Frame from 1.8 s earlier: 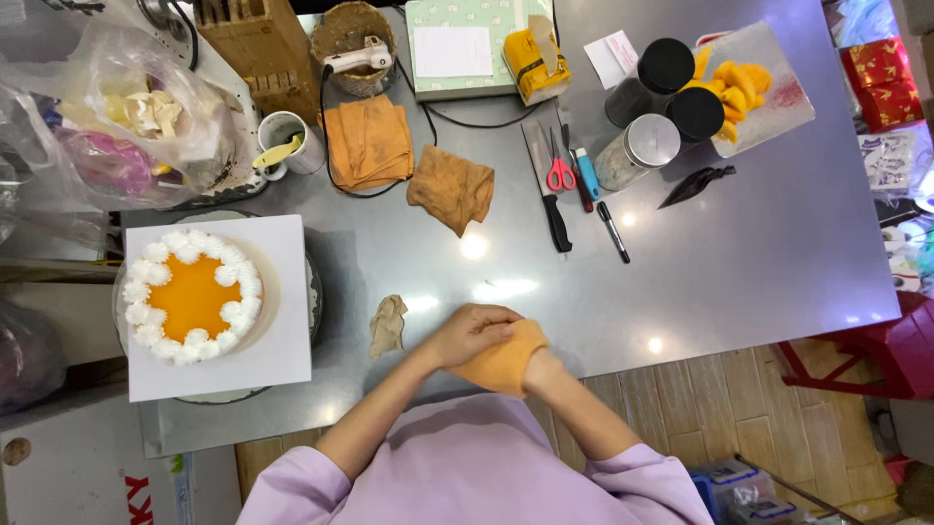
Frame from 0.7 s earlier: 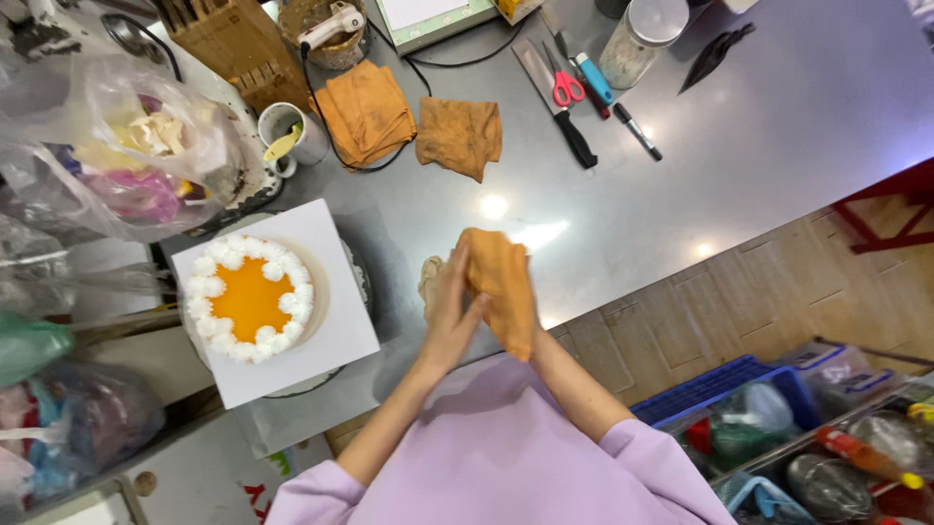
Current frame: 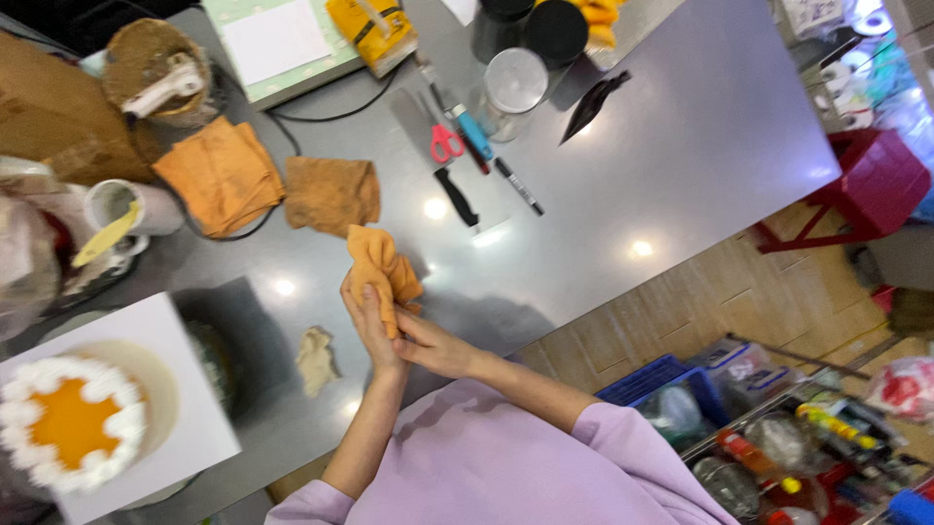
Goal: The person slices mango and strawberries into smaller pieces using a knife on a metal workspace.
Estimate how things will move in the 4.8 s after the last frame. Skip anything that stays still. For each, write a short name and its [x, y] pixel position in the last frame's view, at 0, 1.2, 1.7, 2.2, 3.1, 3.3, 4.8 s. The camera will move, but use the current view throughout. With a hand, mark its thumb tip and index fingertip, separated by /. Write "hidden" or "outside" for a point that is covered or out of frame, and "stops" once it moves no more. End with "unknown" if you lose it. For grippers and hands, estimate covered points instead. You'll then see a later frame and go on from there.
orange wiping cloth: [382, 273] [289, 244] stops
silver foil board with mango slices: [630, 22] [705, 105] [412, 338] [347, 354] stops
crumpled beige tissue: [315, 359] [312, 338] [261, 331] [248, 374] stops
blue-handled knife: [457, 112] [457, 112] [457, 112] [457, 112] [466, 144] [472, 151] [444, 377]
mango slice: hidden [617, 100] [349, 375] [276, 413] [279, 419] [281, 411] [304, 374]
left hand: [365, 288]/[363, 270] [349, 363]/[325, 337] [275, 366]/[255, 341] [275, 442]/[258, 422] [298, 423]/[266, 403] [302, 417]/[270, 397] [285, 438]/[255, 416]
right hand: [388, 348]/[371, 307] [722, 173]/[733, 169] [466, 363]/[469, 350] [427, 242]/[427, 231] [436, 152]/[444, 132] [454, 182]/[465, 169] [426, 417]/[425, 397]

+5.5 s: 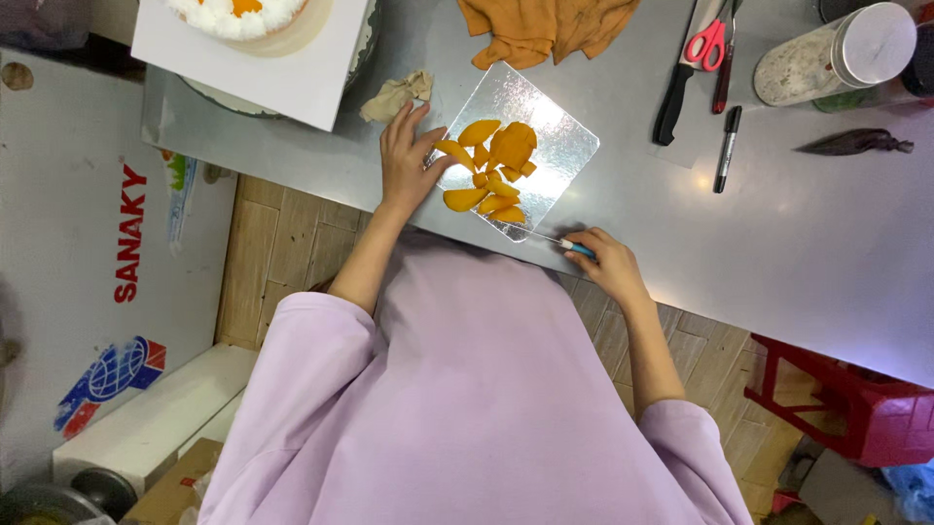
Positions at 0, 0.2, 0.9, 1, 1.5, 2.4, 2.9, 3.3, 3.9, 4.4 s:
silver foil board with mango slices: [517, 150] [517, 150] [517, 150] [517, 150] [517, 150] [515, 148] [513, 153] [482, 134] [482, 145] [463, 131]
blue-handled knife: [562, 242] [556, 240] [558, 225] [558, 225] [559, 225] [605, 206] [771, 204] outside outside [826, 252]
red plastic fruit basket: hidden hidden hidden hidden hidden outside outside outside outside [738, 188]
mango slice: [477, 131] [477, 131] [477, 131] [477, 131] [477, 131] [476, 120] [483, 126] [463, 87] [463, 102] [448, 83]
left hand: [454, 161]/[443, 135] [458, 222]/[453, 190] [455, 197]/[450, 171] [453, 189]/[448, 159] [461, 181]/[452, 131] [478, 138]/[471, 104] [541, 240]/[589, 190] [503, 188]/[546, 148] [567, 178]/[572, 119] [670, 205]/[707, 180]
right hand: [568, 256]/[570, 240] [563, 251]/[565, 236] [563, 237]/[563, 219] [564, 237]/[564, 219] [562, 237]/[565, 221] [608, 230]/[619, 214] [753, 192]/[742, 199] outside outside [790, 253]/[778, 269]

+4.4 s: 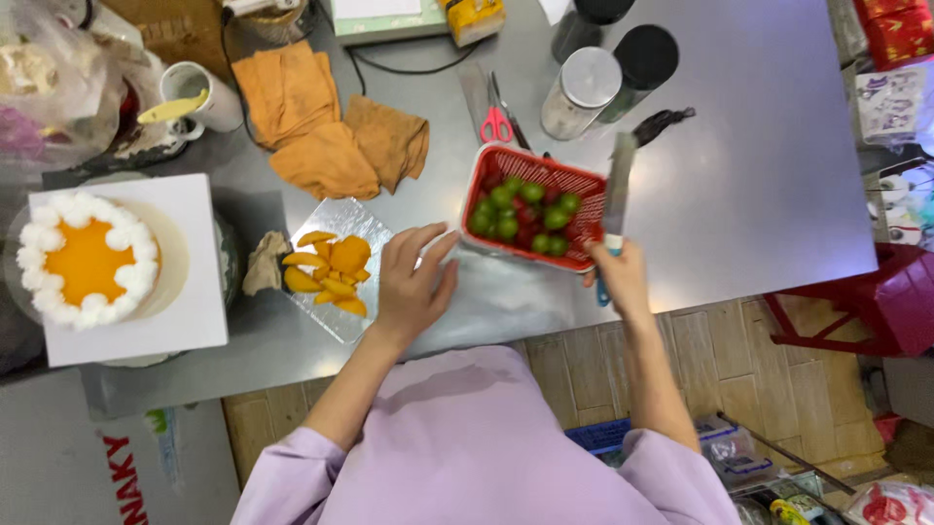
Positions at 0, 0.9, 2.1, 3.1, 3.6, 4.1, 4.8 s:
blue-handled knife: [614, 226] [544, 247] [434, 306] [451, 324] [508, 315] [472, 296] [437, 262]
red plastic fruit basket: [536, 209] [480, 182] stops
left hand: [446, 269]/[448, 243] [419, 278]/[414, 260] [407, 284]/[398, 273] [409, 287]/[402, 277] [504, 211]/[517, 203] [423, 246]/[413, 233] [424, 251]/[414, 241]
right hand: [588, 242]/[590, 257] [520, 268]/[530, 257] [441, 327]/[449, 321] [464, 350]/[469, 340] [510, 342]/[515, 331] [478, 322]/[481, 309] [446, 286]/[453, 281]

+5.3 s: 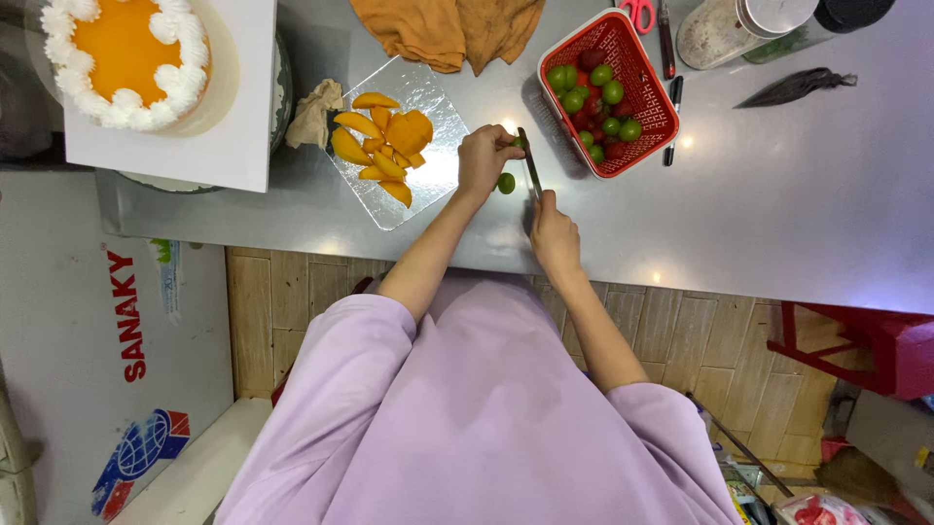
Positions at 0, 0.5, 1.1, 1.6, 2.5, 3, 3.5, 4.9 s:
crumpled beige tissue: [314, 114] [314, 114] [314, 114] [314, 114] [314, 114] [314, 114] [314, 114] [502, 134]
blue-handled knife: [533, 175] [528, 164] [535, 175] [527, 124] [530, 138] [519, 126] [538, 237] [490, 243]
left hand: [521, 153]/[511, 144] [523, 152]/[513, 145] [523, 139]/[513, 145] [522, 135]/[512, 142] [521, 137]/[512, 144] [520, 136]/[512, 143] [513, 141]/[507, 139] [502, 160]/[504, 149]
right hand: [534, 200]/[542, 199] [534, 192]/[541, 190] [537, 206]/[544, 202] [527, 160]/[536, 156] [528, 173]/[538, 172] [519, 164]/[530, 163] [545, 261]/[551, 258] [499, 228]/[516, 220]

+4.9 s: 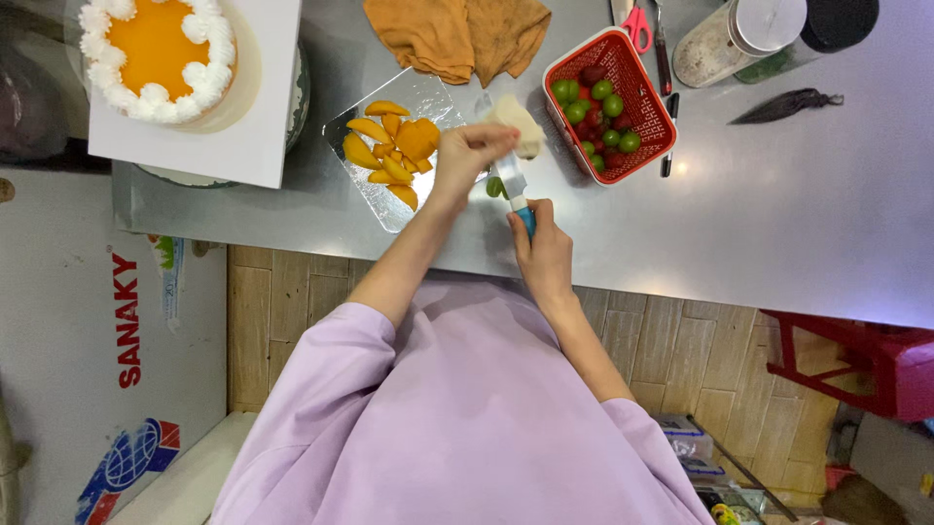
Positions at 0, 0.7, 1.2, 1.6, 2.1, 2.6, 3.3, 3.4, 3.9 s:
crumpled beige tissue: [515, 125] [371, 62] [572, 113] [549, 113] [548, 102] [387, 29] [361, 38] stops
blue-handled knife: [515, 194] [689, 226] [573, 143] [554, 134] [554, 192] [733, 214] [734, 180] stops
left hand: [515, 149]/[517, 139] [374, 65]/[356, 51] [551, 140]/[550, 130] [551, 136]/[536, 124] [543, 127]/[535, 106] [377, 33]/[368, 18] [446, 136]/[433, 119] [438, 144]/[427, 129] [448, 138]/[443, 124]
right hand: [511, 212]/[528, 206] [670, 241]/[689, 248] [589, 177]/[562, 178] [570, 167]/[545, 183] [576, 211]/[562, 226] [721, 230]/[741, 223] [618, 28]/outside [610, 25]/outside outside

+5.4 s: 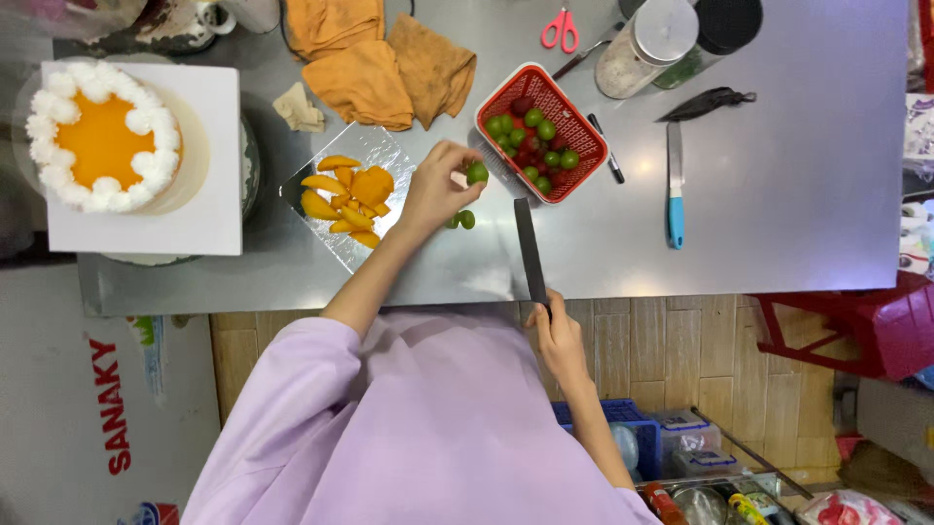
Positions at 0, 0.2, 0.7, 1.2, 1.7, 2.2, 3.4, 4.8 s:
large black-handled knife: [533, 270] [500, 265] [517, 254] [520, 263] [500, 205] [514, 249] [556, 276] [561, 187]
green grape: [477, 174] [446, 241] [496, 228] [495, 224] [495, 223] [496, 225] [518, 236] hidden
left hand: [478, 186]/[478, 161] [454, 248]/[442, 228] [500, 236]/[494, 226] [499, 234]/[493, 224] [496, 233]/[495, 222] [498, 233]/[493, 224] [512, 197]/[516, 181] [503, 230]/[495, 227]
right hand: [539, 304]/[539, 289] [512, 295]/[511, 282] [525, 288]/[528, 277] [530, 296]/[531, 287] [510, 237]/[515, 235] [521, 282]/[525, 276] [558, 307]/[563, 294] [511, 242]/[543, 225]

